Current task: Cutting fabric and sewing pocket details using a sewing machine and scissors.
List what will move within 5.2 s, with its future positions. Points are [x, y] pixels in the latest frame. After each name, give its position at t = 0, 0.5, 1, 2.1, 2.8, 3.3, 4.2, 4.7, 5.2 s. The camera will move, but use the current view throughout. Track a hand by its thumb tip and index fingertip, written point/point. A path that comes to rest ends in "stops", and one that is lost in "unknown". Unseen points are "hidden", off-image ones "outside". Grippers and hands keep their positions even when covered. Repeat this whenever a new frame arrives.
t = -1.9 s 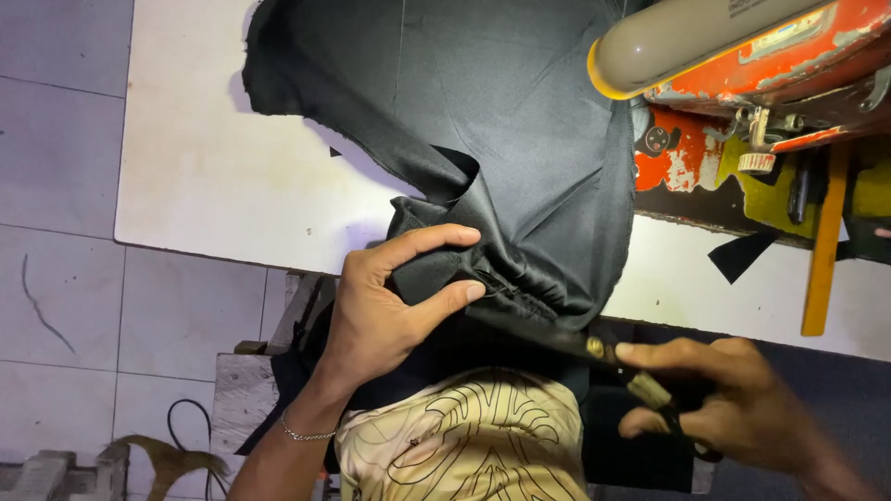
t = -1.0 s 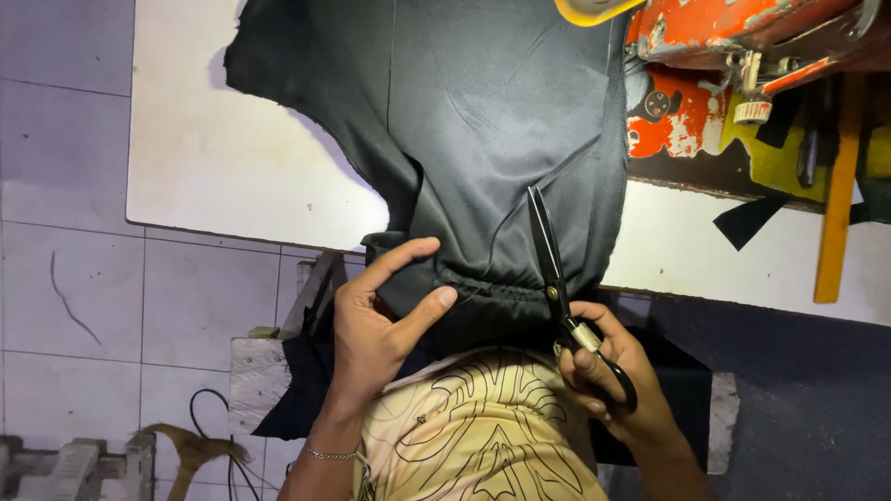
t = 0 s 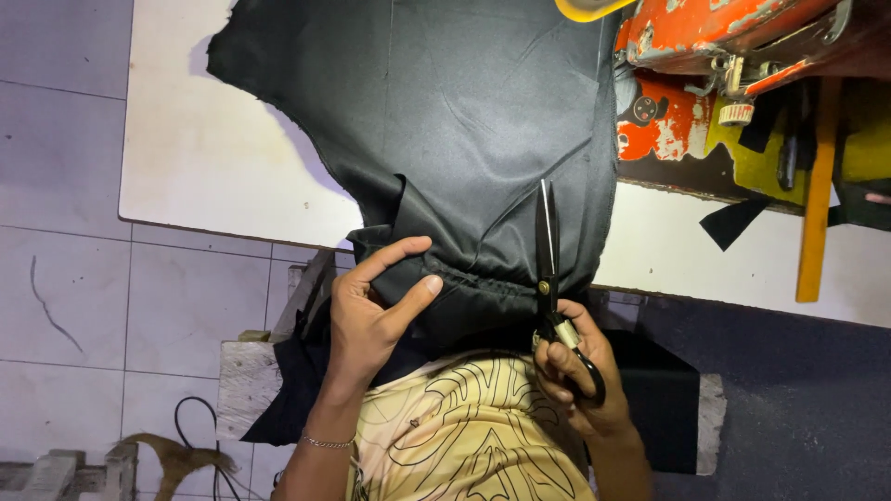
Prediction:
black tailor's scissors: [546, 288] [545, 287] [545, 286] [543, 285] [542, 287] [543, 283] [558, 277] [570, 175] [575, 172]
black trouser fabric panel: [452, 153] [453, 155] [452, 157] [447, 157] [446, 163] [457, 165] [457, 142] [443, 107] [443, 106]
right hand: [552, 345]/[548, 310] [548, 346]/[545, 309] [543, 345]/[543, 306] [540, 344]/[543, 306] [537, 346]/[542, 308] [539, 343]/[545, 305] [538, 348]/[571, 294] [549, 246]/[587, 193] [551, 243]/[589, 193]

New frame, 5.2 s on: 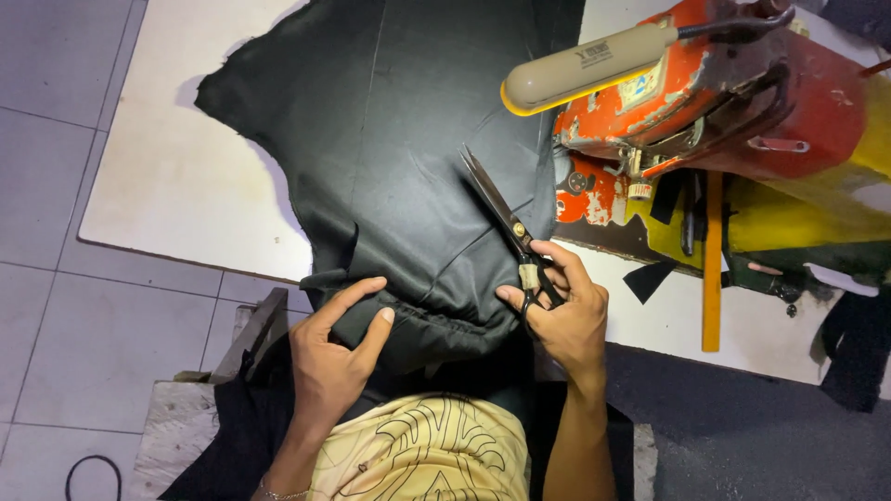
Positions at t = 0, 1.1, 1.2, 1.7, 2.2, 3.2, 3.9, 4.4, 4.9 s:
black tailor's scissors: [519, 231] [529, 222] [522, 221] [448, 200] [451, 205] [456, 429] [460, 420] [455, 417] [451, 417]
black trouser fabric panel: [411, 167] [418, 199] [417, 197] [404, 207] [408, 211] [422, 207] [420, 210] stops
left hand: [385, 311]/[383, 282] [402, 336]/[389, 306] [401, 334]/[389, 304] [406, 342]/[391, 313] [406, 340]/[390, 313] [394, 338]/[386, 317] [390, 346]/[378, 317] stops
right hand: [498, 291]/[531, 249] [509, 282]/[541, 241] [504, 283]/[537, 240] [428, 264]/[464, 217] [427, 269]/[465, 221] [475, 491]/[466, 458] [492, 490]/[470, 435] stops

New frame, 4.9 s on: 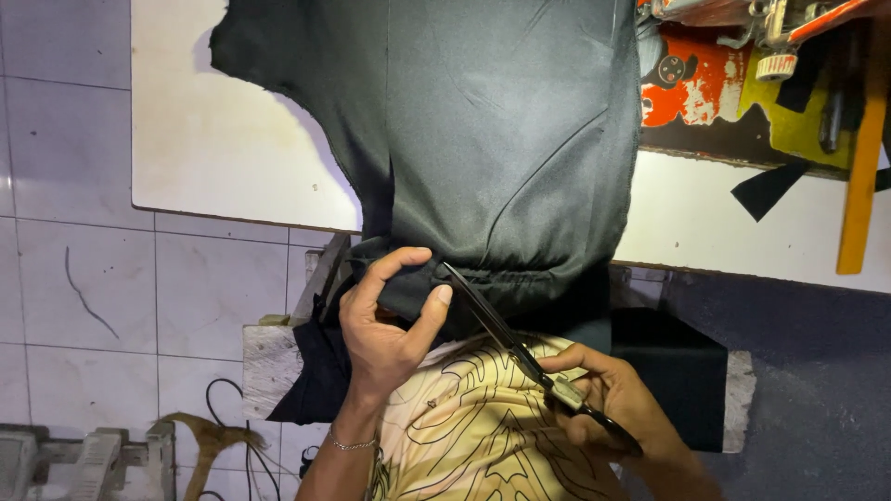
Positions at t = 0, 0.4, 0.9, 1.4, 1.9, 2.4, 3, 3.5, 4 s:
black tailor's scissors: [523, 358] [525, 360] [528, 361] [524, 361] [588, 350] [576, 232] [707, 246] [733, 170] [772, 174]
black trouser fabric panel: [468, 139] [470, 140] [470, 141] [469, 141] [469, 137] [316, 156] [366, 122] [386, 120] [401, 122]
left hand: [445, 289]/[428, 260] [444, 290]/[428, 261] [443, 293]/[429, 261] [443, 292]/[426, 262] [432, 285]/[415, 248] [504, 475]/[420, 349] [574, 158]/[523, 169] [588, 246]/[604, 171] [588, 205]/[604, 126]
right hand: [570, 436]/[540, 373] [573, 434]/[540, 375] [571, 433]/[541, 376] [553, 432]/[539, 374] [603, 432]/[565, 365] [542, 323]/[528, 253] [582, 309]/[635, 267] [618, 221]/[673, 210] [648, 214]/[713, 203]

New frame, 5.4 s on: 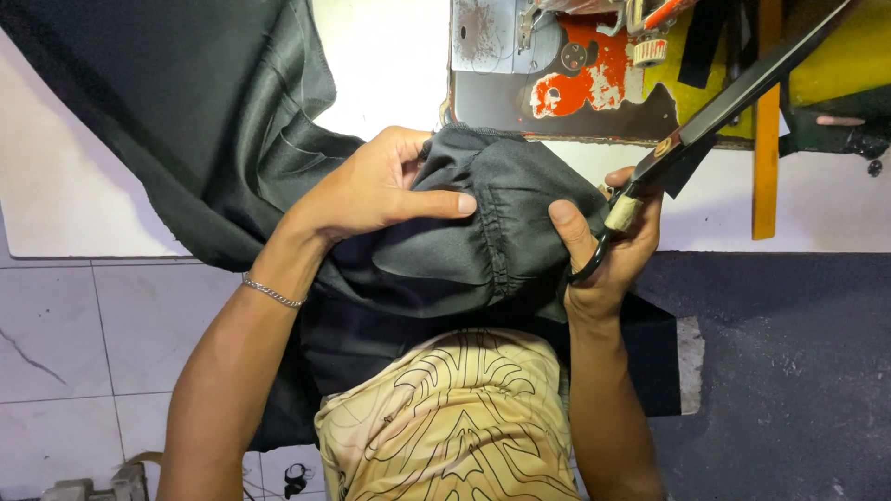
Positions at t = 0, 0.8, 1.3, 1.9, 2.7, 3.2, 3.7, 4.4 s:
black tailor's scissors: [665, 149] [660, 143] [660, 142] [651, 142] [644, 138] [638, 138] [659, 149] [414, 175]
black trouser fabric panel: [278, 167] [275, 169] [276, 170] [268, 172] [268, 182] [243, 163] outside [234, 157]
left hand: [480, 206]/[464, 192] [474, 199]/[468, 148] [465, 191]/[461, 112] [463, 176]/[464, 97] [439, 155]/[453, 154] [420, 156]/[391, 40] outside [414, 297]/[394, 230]
right hand: [558, 201]/[617, 184] [556, 197]/[614, 179] [556, 197]/[614, 180] [550, 199]/[600, 182] [547, 194]/[597, 179] [552, 192]/[594, 179] [573, 207]/[603, 188] [434, 217]/[460, 184]

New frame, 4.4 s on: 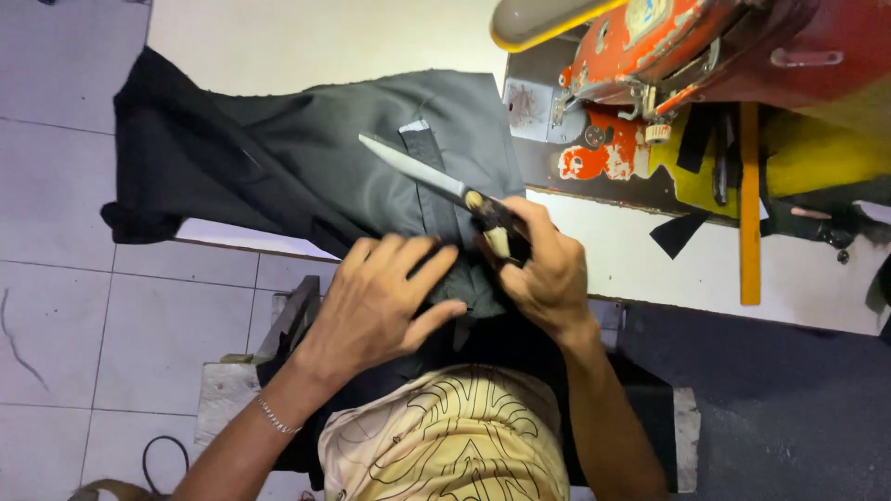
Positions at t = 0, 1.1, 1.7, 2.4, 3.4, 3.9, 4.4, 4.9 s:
black tailor's scissors: [473, 202] [533, 206] [539, 200] [534, 206] [612, 257] [572, 276] [597, 270] [584, 278]
black trouser fabric panel: [341, 167] [355, 163] [352, 176] [355, 184] [372, 152] [380, 165] [380, 167] [386, 171]
left hand: [460, 301]/[451, 243] [463, 217]/[471, 188] [471, 317]/[453, 267] [504, 313]/[464, 261] [479, 265]/[472, 222] [481, 267]/[477, 219] [479, 265]/[474, 219] [461, 260]/[469, 214]
right hand: [483, 238]/[510, 213] [502, 254]/[533, 227] [507, 249]/[543, 216] [497, 248]/[530, 216] [580, 329]/[635, 258] [555, 349]/[598, 273] [587, 352]/[622, 266] [574, 353]/[611, 277]

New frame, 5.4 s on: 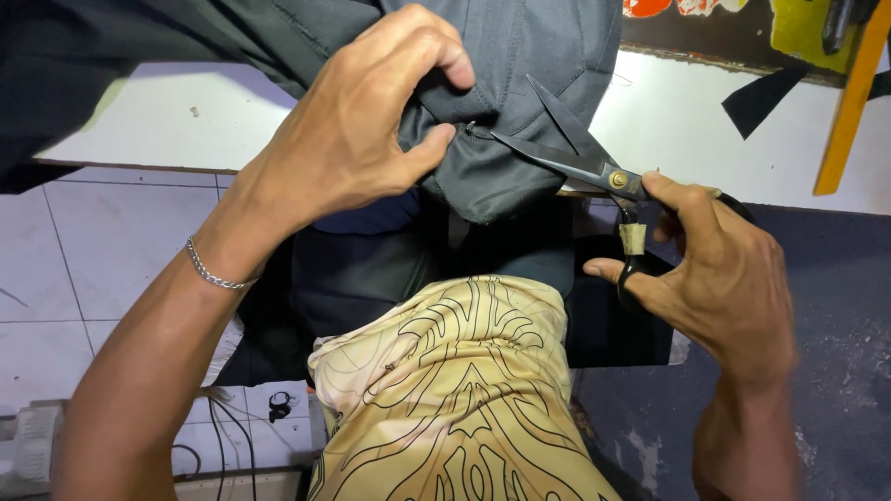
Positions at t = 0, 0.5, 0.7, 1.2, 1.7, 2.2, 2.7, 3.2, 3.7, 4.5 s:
black tailor's scissors: [618, 180] [612, 183] [612, 181] [654, 216] [639, 27] [764, 132] [722, 101] [646, 185] [657, 150] [573, 297]
black trouser fabric panel: [320, 31] [307, 34] [306, 29] [315, 20] [333, 197] [462, 242] [486, 229] [474, 242] [463, 226] [451, 233]
left hand: [440, 126]/[453, 87] [450, 130]/[450, 82] [435, 138]/[472, 62] [452, 179]/[475, 172] outside [557, 202]/outside [512, 160]/[522, 130] [475, 179]/[501, 191] [491, 182]/[513, 141] [467, 200]/[496, 151]
right hand: [594, 277]/[654, 184] [583, 276]/[643, 187] [585, 281]/[646, 188] [596, 276]/[679, 202] [542, 197]/[640, 36] [632, 226]/[748, 142] [618, 169]/[709, 118] [573, 213]/[673, 175] [613, 227]/[715, 182] [609, 382]/[587, 315]

